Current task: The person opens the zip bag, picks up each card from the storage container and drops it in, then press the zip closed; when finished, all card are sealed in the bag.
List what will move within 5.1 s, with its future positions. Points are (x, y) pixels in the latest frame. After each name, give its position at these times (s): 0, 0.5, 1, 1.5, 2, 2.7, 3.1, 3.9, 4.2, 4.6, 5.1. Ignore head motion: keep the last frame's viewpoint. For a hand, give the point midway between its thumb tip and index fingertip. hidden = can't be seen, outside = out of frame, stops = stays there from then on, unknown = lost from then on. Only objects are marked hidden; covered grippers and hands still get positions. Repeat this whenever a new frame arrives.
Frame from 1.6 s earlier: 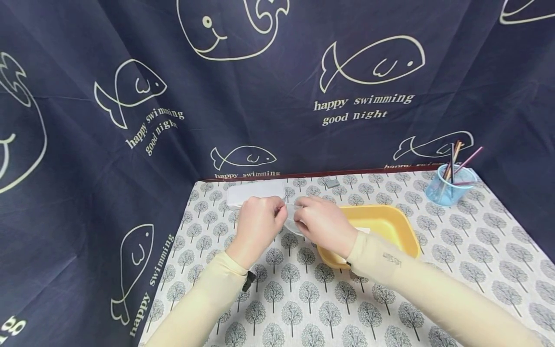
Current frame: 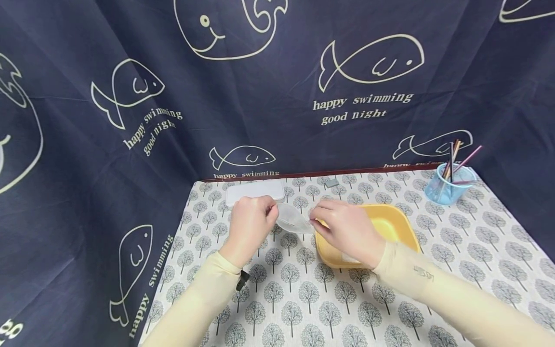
thin white card: (351, 258) (351, 258) (351, 258) (350, 244) (351, 245) (354, 244) (342, 237) (317, 209) (302, 217) (292, 220) (289, 218)
right hand: (316, 221) (350, 216) (361, 236) (358, 239) (356, 233) (362, 234) (355, 227) (348, 206) (340, 210) (324, 220) (310, 230)

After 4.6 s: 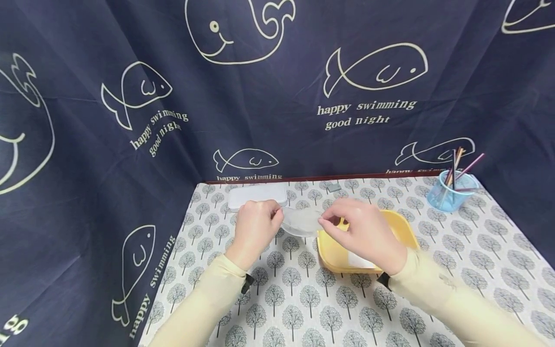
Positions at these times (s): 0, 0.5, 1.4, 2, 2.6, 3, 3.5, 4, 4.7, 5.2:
thin white card: (305, 219) (298, 221) (294, 222) hidden hidden hidden hidden hidden hidden hidden
right hand: (327, 223) (313, 233) (306, 233) (304, 229) (304, 230) (303, 234) (316, 227) (349, 220) (363, 236) (362, 245)

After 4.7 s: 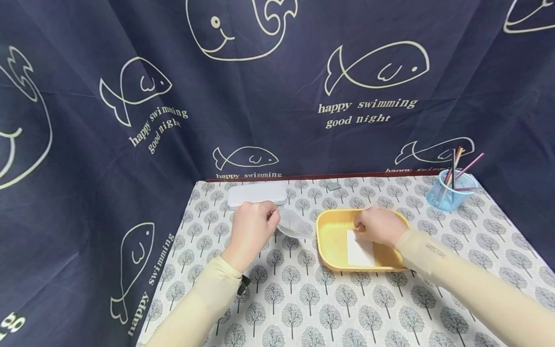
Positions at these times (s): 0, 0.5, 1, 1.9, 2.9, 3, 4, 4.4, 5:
thin white card: (360, 250) (360, 250) (359, 250) (362, 249) (360, 230) (358, 227) (332, 220) (303, 228) (297, 224)
right hand: (363, 235) (361, 244) (361, 241) (365, 236) (365, 218) (365, 217) (343, 210) (326, 219) (315, 224)

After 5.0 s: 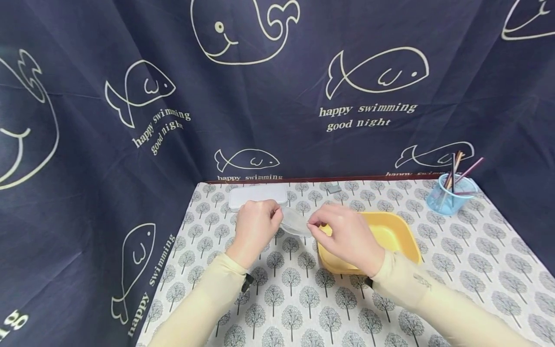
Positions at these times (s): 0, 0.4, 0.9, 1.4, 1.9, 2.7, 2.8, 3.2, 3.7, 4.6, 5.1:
clear zip bag: (297, 223) (297, 221) (295, 220) (294, 223) (293, 223) (293, 224) (292, 224) (293, 223) (297, 222) (287, 229) (288, 234)
left hand: (284, 211) (286, 210) (288, 210) (289, 212) (289, 213) (291, 213) (290, 213) (288, 209) (284, 208) (278, 214) (281, 227)
right hand: (315, 226) (313, 226) (308, 227) (302, 228) (302, 227) (303, 228) (301, 229) (303, 222) (311, 228) (308, 223) (309, 224)

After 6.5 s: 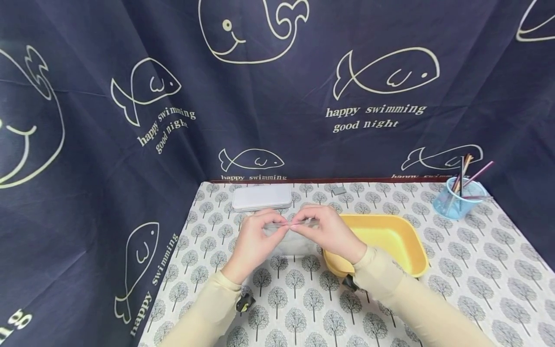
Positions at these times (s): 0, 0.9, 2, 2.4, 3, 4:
clear zip bag: (292, 240) (294, 240) (292, 241) (291, 241) (292, 239) (290, 263)
left hand: (293, 227) (289, 228) (281, 227) (281, 227) (276, 226) (272, 242)
right hand: (296, 229) (305, 229) (314, 229) (313, 229) (320, 226) (319, 243)

